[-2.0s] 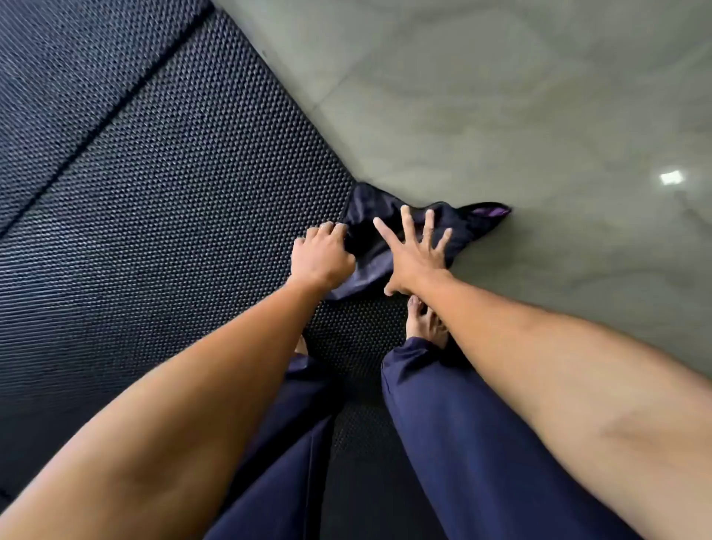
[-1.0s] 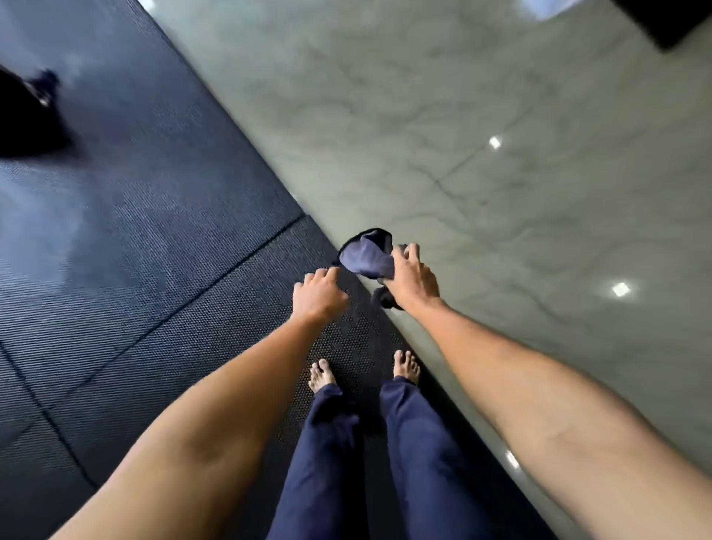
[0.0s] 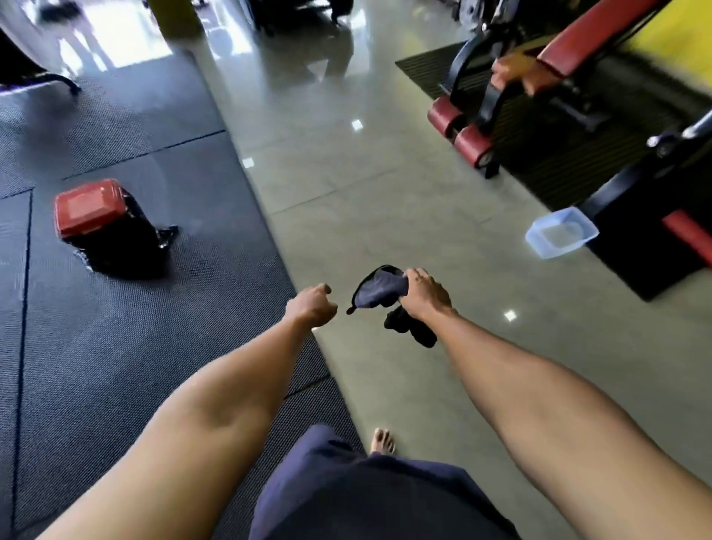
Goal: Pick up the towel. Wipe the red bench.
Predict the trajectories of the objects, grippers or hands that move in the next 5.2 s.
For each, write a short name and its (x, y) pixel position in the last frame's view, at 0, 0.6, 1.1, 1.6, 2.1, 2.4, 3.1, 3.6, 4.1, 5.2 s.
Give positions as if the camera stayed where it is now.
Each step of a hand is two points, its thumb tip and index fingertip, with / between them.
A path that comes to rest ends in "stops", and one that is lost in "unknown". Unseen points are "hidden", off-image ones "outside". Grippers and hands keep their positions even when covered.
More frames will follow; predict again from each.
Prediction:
dark gray-purple towel: (393, 296) (411, 162) (411, 88) (401, 25) outside outside outside outside outside outside
left hand: (328, 304)/(327, 291) (354, 157)/(353, 152) (371, 71)/(371, 69) (362, 14)/(362, 14) outside outside outside outside outside outside
right hand: (402, 293)/(404, 281) (420, 151)/(421, 148) (417, 75)/(419, 74) (405, 13)/(409, 14) outside outside outside outside outside outside

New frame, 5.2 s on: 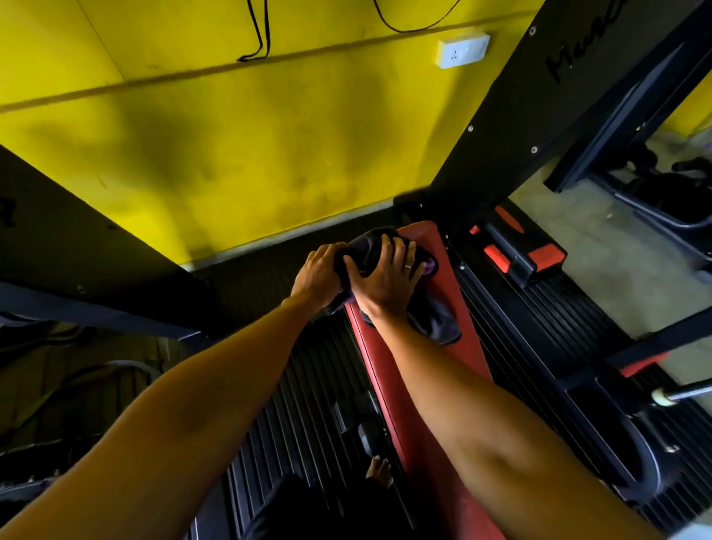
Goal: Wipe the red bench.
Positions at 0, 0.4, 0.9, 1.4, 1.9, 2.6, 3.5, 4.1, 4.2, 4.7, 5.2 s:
dark gray-purple towel: (398, 278) (417, 245) (421, 235) (428, 246) (436, 268) (433, 248) (458, 308) (430, 313) (406, 294) (387, 293) (371, 301)
left hand: (343, 272)/(342, 244) (347, 248)/(350, 241) (352, 248)/(354, 241) (359, 241)/(362, 237) (377, 241)/(383, 231) (390, 240)/(400, 227) (391, 240)/(401, 224) (389, 244)/(401, 224) stops
right hand: (349, 259)/(382, 243) (422, 228)/(435, 212) (388, 224)/(397, 215) (398, 237)/(425, 221) (412, 246)/(443, 237) (405, 222)/(439, 220) (430, 263)/(466, 277) (409, 276)/(445, 280) (377, 273)/(412, 269) (359, 276)/(399, 275) (340, 283)/(380, 275)

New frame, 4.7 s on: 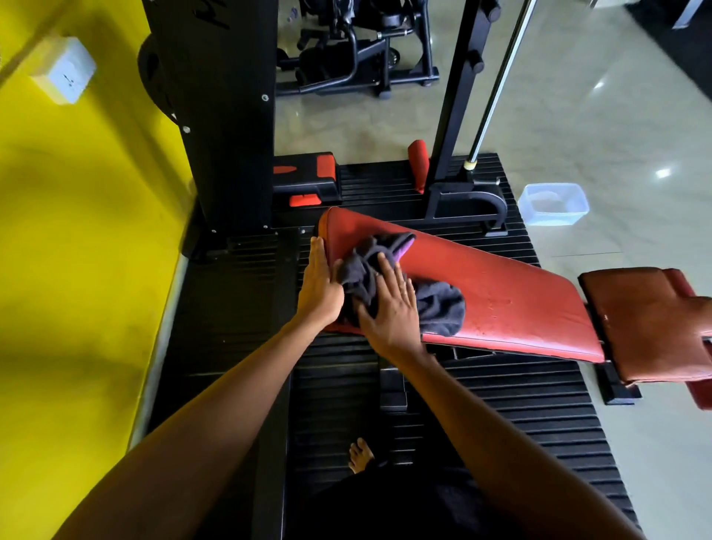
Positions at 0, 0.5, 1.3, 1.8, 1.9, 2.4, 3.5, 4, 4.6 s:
dark gray-purple towel: (395, 286) (398, 305) (439, 309) (437, 296) (458, 291) (466, 287) (485, 256) (466, 261) (482, 293)
left hand: (343, 259)/(321, 239) (340, 262)/(318, 241) (341, 263)/(321, 238) (354, 272)/(348, 245) (359, 273)/(355, 244) (395, 249)/(384, 221) (418, 243)/(400, 224) (419, 244)/(404, 221) (432, 258)/(429, 229)
right hand: (363, 306)/(377, 267) (358, 331)/(372, 284) (396, 334)/(426, 288) (409, 306)/(427, 272) (424, 298)/(450, 264) (439, 285)/(452, 260) (450, 234)/(455, 235) (440, 240)/(451, 239) (464, 290)/(490, 279)

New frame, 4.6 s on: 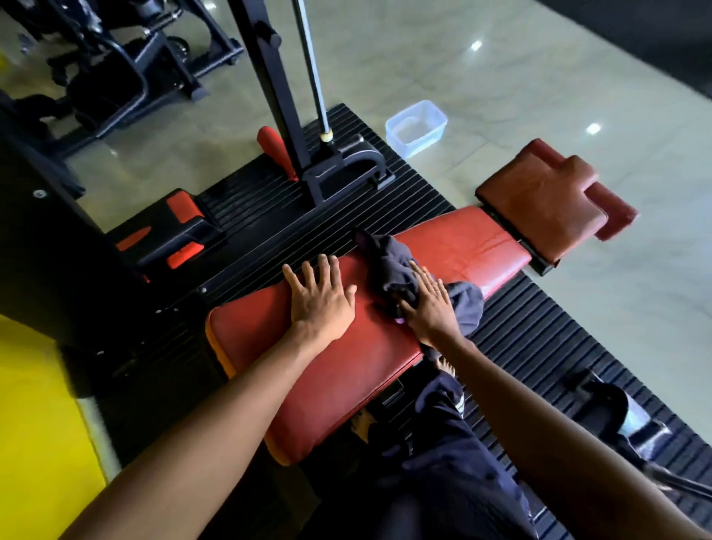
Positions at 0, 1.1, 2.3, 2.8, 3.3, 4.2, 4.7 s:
dark gray-purple towel: (415, 284) (437, 289) (467, 256) (444, 257) (428, 230) (429, 242) (457, 252)
left hand: (351, 286)/(330, 255) (381, 271)/(370, 245) (398, 254)/(386, 233) stops
right hand: (398, 293)/(414, 264) (422, 299)/(445, 285) (449, 262)/(468, 262) (432, 261)/(440, 250) (403, 226)/(405, 229) (419, 254)/(426, 244) (421, 240)/(432, 226)

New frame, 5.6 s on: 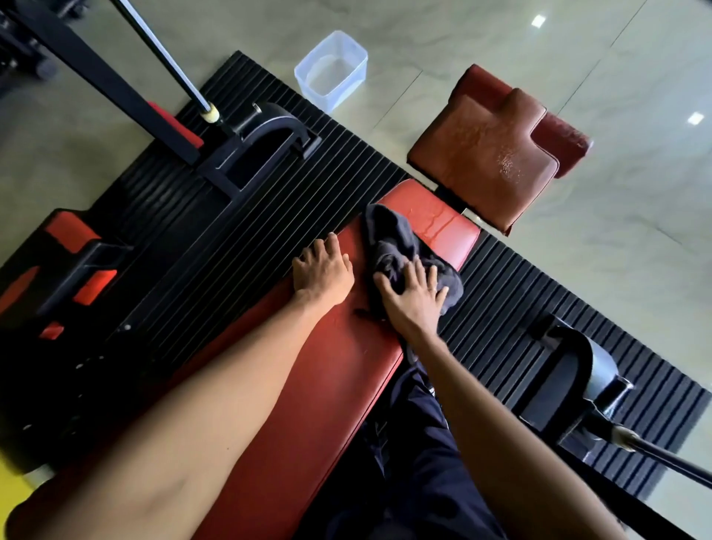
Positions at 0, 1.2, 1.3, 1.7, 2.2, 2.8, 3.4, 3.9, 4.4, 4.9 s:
dark gray-purple towel: (404, 258) (451, 223) (437, 228) (424, 215) (416, 212) (392, 205) (407, 200) (417, 190) (416, 185) (437, 192)
left hand: (344, 257)/(328, 235) (363, 233)/(345, 220) (363, 233)/(345, 220) (360, 232)/(345, 220) (361, 231)/(344, 225) (362, 231)/(345, 223) (384, 214)/(365, 212) (399, 200)/(379, 198) stops
right hand: (377, 275)/(402, 257) (428, 235)/(450, 232) (419, 247)/(442, 239) (377, 213)/(394, 201) (370, 208)/(382, 198) (359, 202)/(372, 210) (386, 196)/(390, 189) (394, 183)/(402, 181) (401, 183)/(410, 178) (417, 199)/(429, 197)

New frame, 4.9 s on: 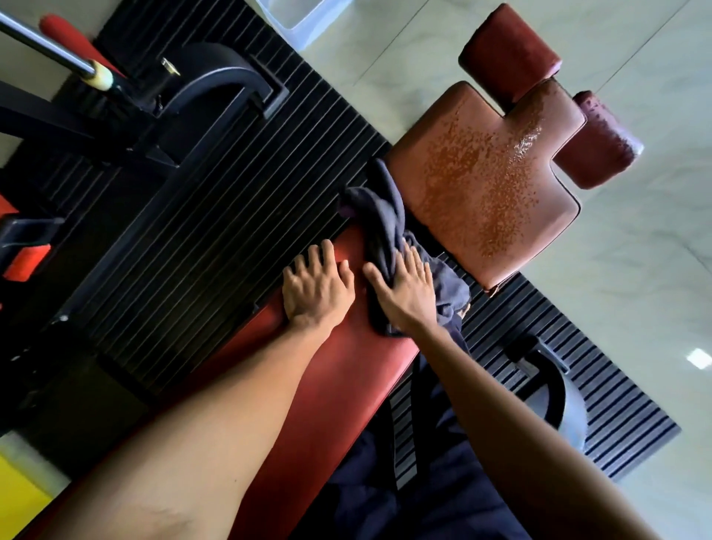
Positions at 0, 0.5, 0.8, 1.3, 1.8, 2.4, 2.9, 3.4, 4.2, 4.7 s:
dark gray-purple towel: (400, 251) (413, 251) (432, 254) (432, 280) (440, 251) (425, 153) (438, 146) (427, 119) (435, 108) (459, 89)
left hand: (340, 265)/(320, 251) (341, 266)/(322, 255) (342, 267)/(323, 251) (343, 265)/(322, 248) (357, 251)/(335, 238) (384, 193)/(375, 158) (396, 176)/(382, 162) (394, 170)/(383, 167) (394, 157)/(390, 150) (417, 128)/(412, 125)
right hand: (367, 267)/(393, 248) (392, 274)/(420, 267) (421, 272)/(444, 278) (417, 302)/(441, 297) (459, 252)/(456, 248) (398, 185)/(403, 144) (422, 181)/(429, 144) (417, 131)/(421, 110) (429, 142)/(432, 114) (459, 107)/(467, 76)

